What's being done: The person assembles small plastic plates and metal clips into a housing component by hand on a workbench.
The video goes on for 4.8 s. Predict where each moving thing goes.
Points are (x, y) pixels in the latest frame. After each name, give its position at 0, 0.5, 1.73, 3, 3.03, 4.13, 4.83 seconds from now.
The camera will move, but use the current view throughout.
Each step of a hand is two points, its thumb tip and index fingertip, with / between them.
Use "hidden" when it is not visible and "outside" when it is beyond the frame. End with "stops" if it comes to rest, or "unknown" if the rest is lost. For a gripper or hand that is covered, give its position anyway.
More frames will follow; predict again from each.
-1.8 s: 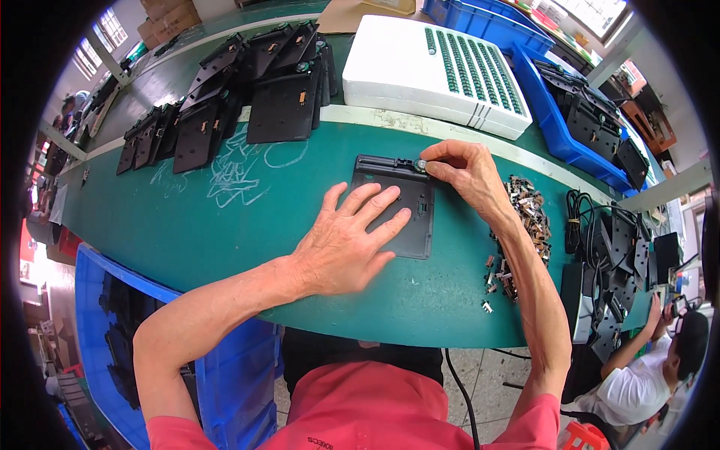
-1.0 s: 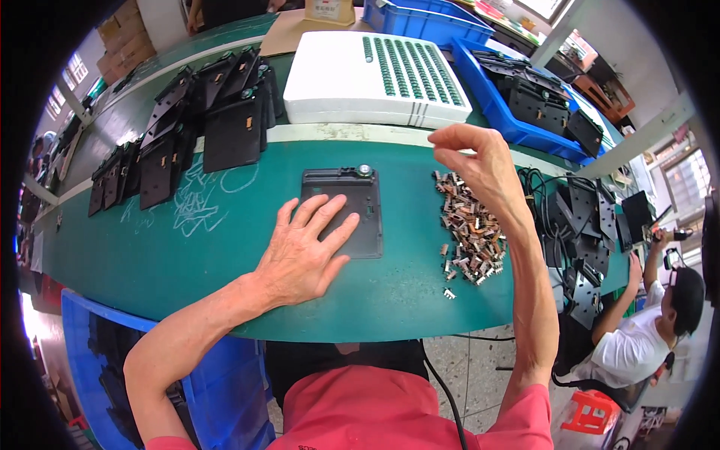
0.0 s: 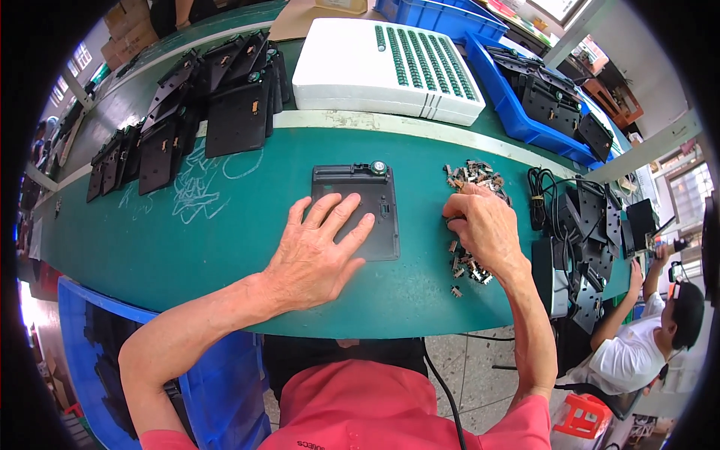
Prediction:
black plastic housing plate: (354, 211) (355, 211) (363, 221) (364, 224) (364, 223) (352, 217) (350, 214)
small round green and silver component: (379, 168) (379, 168) (379, 168) (379, 168) (379, 168) (364, 163) (364, 160)
small metal and copper clip: hidden (414, 218) (395, 213) (396, 216) (396, 216) (382, 203) (380, 201)
left hand: (352, 262)/(367, 221) (353, 264)/(368, 220) (368, 279)/(372, 239) (369, 272)/(364, 254) (370, 275)/(365, 254) (363, 275)/(365, 244) (370, 278)/(369, 253)
right hand: (456, 223)/(454, 215) (422, 227)/(421, 218) (400, 224)/(403, 212) (408, 237)/(415, 222) (409, 239)/(416, 225) (401, 246)/(396, 220) (400, 246)/(392, 218)

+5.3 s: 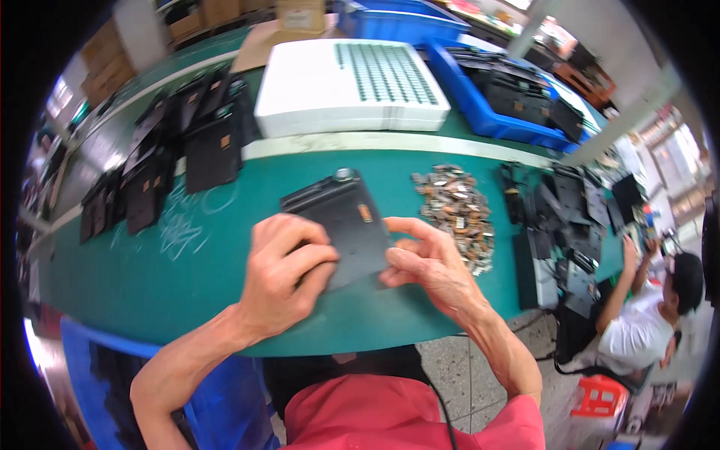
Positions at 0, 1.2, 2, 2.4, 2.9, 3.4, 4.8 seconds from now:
black plastic housing plate: (340, 228) (604, 187) (568, 202) (598, 218) (607, 267) (599, 257) hidden
small metal and copper clip: (364, 213) (620, 189) (585, 203) (611, 223) (615, 275) (606, 266) hidden
left hand: (325, 266)/(325, 262) (318, 280)/(327, 267) (317, 281)/(326, 269) (314, 280)/(323, 268) (307, 283)/(319, 269) (300, 285)/(314, 268) (248, 232)/(249, 204)
right hand: (388, 253)/(382, 228) (630, 223)/(625, 209) (595, 229)/(590, 220) (615, 249)/(614, 240) (613, 291)/(613, 285) (604, 281)/(603, 279) (372, 310)/(364, 309)

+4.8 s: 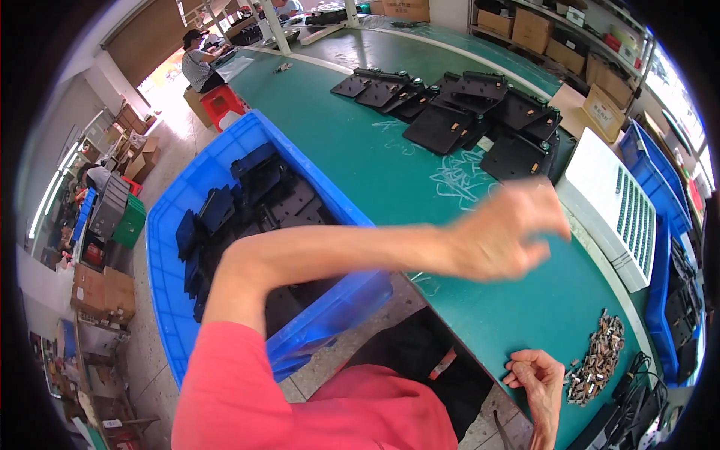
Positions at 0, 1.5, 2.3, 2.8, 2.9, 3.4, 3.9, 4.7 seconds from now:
black plastic housing plate: hidden (278, 90) (538, 286) stops
left hand: (540, 249)/(560, 238) (247, 117)/(253, 99) (528, 249)/(551, 253) (524, 257)/(545, 259) stops
right hand: (515, 365)/(511, 359) (520, 356)/(514, 348) (557, 334)/(552, 334) (625, 198)/(624, 191) (623, 197)/(621, 190) (619, 194)/(616, 192) (618, 195)/(616, 192) (624, 182)/(623, 183)

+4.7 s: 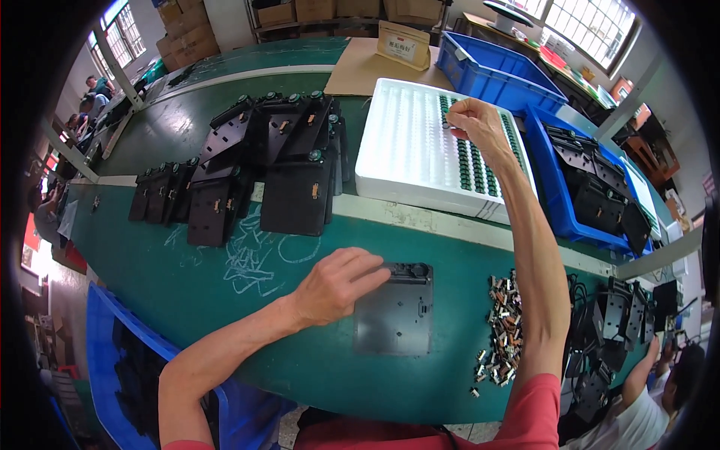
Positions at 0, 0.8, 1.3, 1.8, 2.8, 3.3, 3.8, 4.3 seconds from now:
small round green and silver component: (448, 124) (432, 271) (427, 282) (423, 281) (417, 272) stops
right hand: (447, 115)/(448, 115) (434, 275)/(430, 255) (426, 295)/(429, 272) (422, 291)/(428, 272) (415, 278)/(426, 266) (414, 283)/(427, 268) (420, 277)/(421, 263) (423, 278)/(420, 265)

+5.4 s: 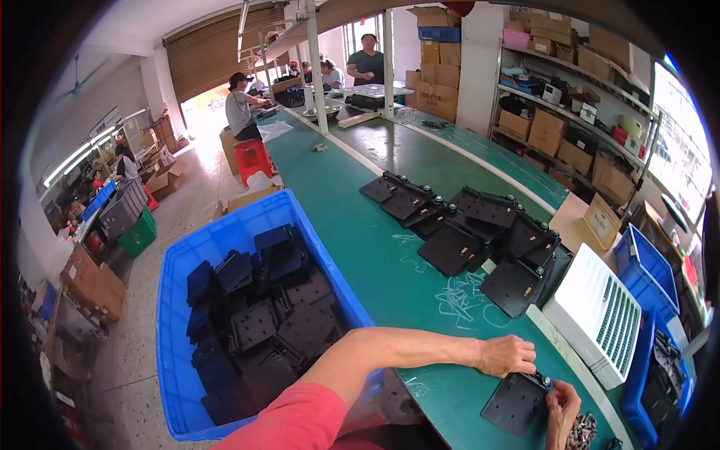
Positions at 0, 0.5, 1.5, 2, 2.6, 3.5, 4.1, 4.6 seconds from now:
small metal and copper clip: hidden hidden hidden hidden (550, 420) (535, 413) stops
left hand: (515, 371)/(526, 371) (514, 367)/(526, 366) (492, 400)/(510, 398) (495, 401)/(511, 399) (495, 404)/(512, 401) stops
right hand: (552, 397)/(555, 387) (551, 399)/(552, 391) (574, 440)/(579, 429) (556, 437)/(564, 426) (540, 428)/(546, 416) (529, 422)/(535, 413) stops

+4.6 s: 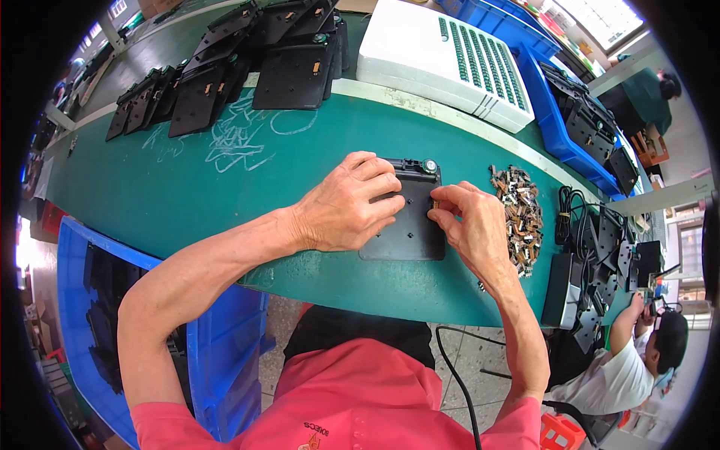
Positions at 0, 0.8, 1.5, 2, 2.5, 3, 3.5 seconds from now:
black plastic housing plate: (402, 210) (402, 211) (403, 210) (398, 205) (405, 209) (582, 275) (613, 322)
small round green and silver component: (430, 165) (430, 165) (430, 165) (430, 165) (432, 157) (613, 234) hidden
small metal and copper clip: (435, 205) (434, 208) (432, 204) (432, 204) (442, 195) (613, 276) (619, 332)
left hand: (385, 220)/(398, 202) (383, 220)/(397, 204) (385, 209)/(405, 183) (378, 194)/(396, 162) (373, 190)/(386, 152) (365, 187)/(372, 139) (361, 188)/(364, 147)
right hand: (434, 215)/(436, 198) (439, 214)/(439, 205) (443, 230)/(448, 214) (446, 232)/(449, 216) (444, 232)/(437, 215) (608, 313)/(605, 293) (611, 350)/(612, 344)

